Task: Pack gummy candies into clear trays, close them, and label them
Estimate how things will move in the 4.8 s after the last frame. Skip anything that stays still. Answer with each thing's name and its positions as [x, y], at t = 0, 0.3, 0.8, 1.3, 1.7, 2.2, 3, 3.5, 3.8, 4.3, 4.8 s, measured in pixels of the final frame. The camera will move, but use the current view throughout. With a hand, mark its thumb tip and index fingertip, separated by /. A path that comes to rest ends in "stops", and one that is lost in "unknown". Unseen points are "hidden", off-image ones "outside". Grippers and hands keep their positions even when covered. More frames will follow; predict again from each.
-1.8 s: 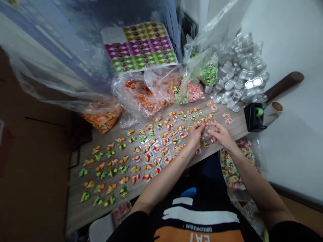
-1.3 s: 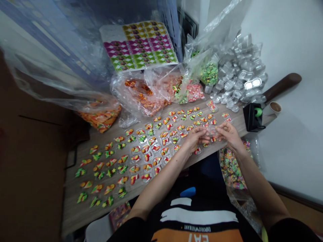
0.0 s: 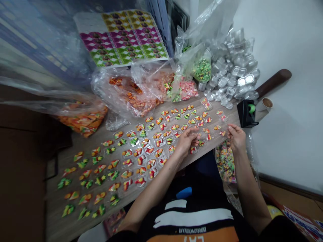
small stack of clear plastic lids: [194, 138] [195, 138] [195, 138] [195, 137] [194, 137] [193, 137] [194, 135] [198, 121] [199, 115] hidden hidden
clear tray of gummies: [220, 130] [220, 130] [220, 130] hidden hidden hidden [223, 120] stops
left hand: [198, 135]/[199, 130] [200, 136]/[200, 132] [198, 136]/[198, 132] [199, 135]/[198, 130] [197, 134]/[197, 130] [197, 135]/[197, 130] [197, 132]/[197, 127] [200, 121]/[201, 118] [198, 114]/[200, 113] [203, 117]/[204, 114] [204, 121]/[208, 117]
right hand: [227, 127]/[227, 125] [224, 126]/[223, 125] [218, 134]/[217, 124] [215, 141]/[213, 129] [217, 139]/[215, 128] [216, 139]/[213, 129] [222, 118]/[224, 110] [212, 117]/[213, 116] [213, 113]/[210, 114] [206, 123]/[204, 118] [209, 125]/[204, 120]

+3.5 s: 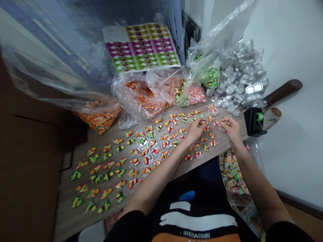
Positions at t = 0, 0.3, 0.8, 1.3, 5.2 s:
left hand: [206, 125]/[207, 122] [205, 118]/[206, 118] [209, 122]/[210, 119] [209, 126]/[213, 122] [101, 51]/[107, 48]
right hand: [218, 122]/[219, 122] [219, 119]/[216, 119] [212, 128]/[210, 123] [214, 130]/[210, 125] unknown

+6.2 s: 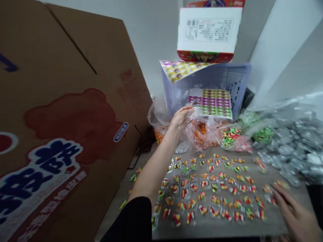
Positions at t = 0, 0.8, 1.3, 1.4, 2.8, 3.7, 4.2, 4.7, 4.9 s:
tall stack of clear plastic lids: [192, 112] [220, 173] [215, 178] [214, 178] [209, 179] [208, 179] [208, 179] [221, 179] [225, 182]
clear plastic lid: hidden [245, 171] [242, 160] [242, 161] [244, 166] [245, 165] hidden hidden hidden
left hand: [192, 110]/[192, 108] [224, 168]/[223, 163] [220, 172]/[217, 167] [219, 173]/[217, 168] [213, 174]/[212, 169] [211, 173]/[211, 170] [211, 173]/[211, 169] [227, 173]/[226, 169] [231, 175]/[230, 171]
right hand: [271, 190]/[267, 184] [251, 174]/[250, 168] [243, 155]/[239, 155] [243, 155]/[239, 155] [247, 169]/[240, 160] [244, 169]/[240, 162] [240, 171]/[244, 161] [239, 171]/[242, 158] [242, 168]/[244, 157]

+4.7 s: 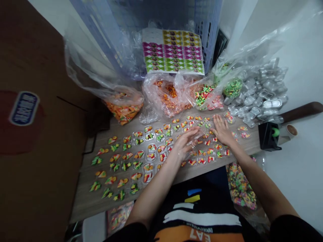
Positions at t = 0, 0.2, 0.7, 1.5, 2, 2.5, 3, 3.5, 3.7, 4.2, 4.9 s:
tall stack of clear plastic lids: [193, 138] [198, 139] [204, 147] [196, 147] [195, 147] [193, 147] [194, 147] [194, 147] [193, 148] [192, 150] [191, 150]
clear plastic lid: hidden hidden [233, 134] [226, 134] [224, 133] [223, 133] [223, 133] [224, 132] [224, 132] [225, 132] [227, 132]
left hand: [199, 132]/[198, 128] [203, 133]/[202, 130] [208, 141]/[208, 137] [201, 139]/[202, 135] [198, 141]/[200, 135] [196, 140]/[197, 136] [198, 141]/[200, 135] [197, 141]/[199, 136] [196, 141]/[198, 136] [195, 143]/[197, 138] [195, 144]/[196, 138]
right hand: [211, 128]/[213, 117] [213, 125]/[215, 115] [235, 133]/[239, 132] [229, 135]/[228, 135] [224, 136]/[224, 131] [221, 137]/[222, 130] [222, 139]/[223, 130] [223, 137]/[224, 131] [223, 138]/[223, 132] [221, 136]/[221, 128] [230, 135]/[230, 127]

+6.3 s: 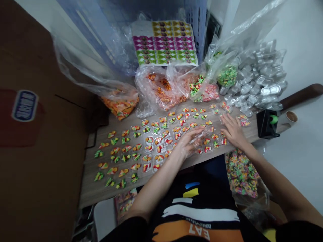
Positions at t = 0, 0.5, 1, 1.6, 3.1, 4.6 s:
tall stack of clear plastic lids: [198, 138] [203, 135] [199, 130] [192, 132] [189, 133] [187, 134]
left hand: [202, 131]/[202, 127] [204, 129]/[205, 126] [201, 121]/[201, 118] [193, 126]/[196, 120] [191, 129]/[193, 122] [188, 130]/[190, 124]
right hand: [221, 128]/[219, 117] [213, 126]/[211, 122] [199, 139]/[194, 142] [226, 134]/[223, 130] [224, 137]/[227, 129] [218, 144]/[218, 131]

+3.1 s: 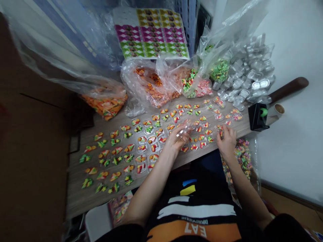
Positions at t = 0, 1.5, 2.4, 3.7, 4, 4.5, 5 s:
tall stack of clear plastic lids: [184, 131] [183, 131] [191, 129] [184, 138] stops
left hand: [186, 126]/[187, 120] [183, 127]/[185, 121] [189, 124]/[186, 121] [184, 133]/[183, 129] stops
right hand: [219, 133]/[221, 125] [213, 140]/[213, 127] [191, 130]/[191, 122] [210, 135]/[208, 131] [208, 141]/[207, 131] [206, 147]/[208, 133] [210, 147]/[210, 134]

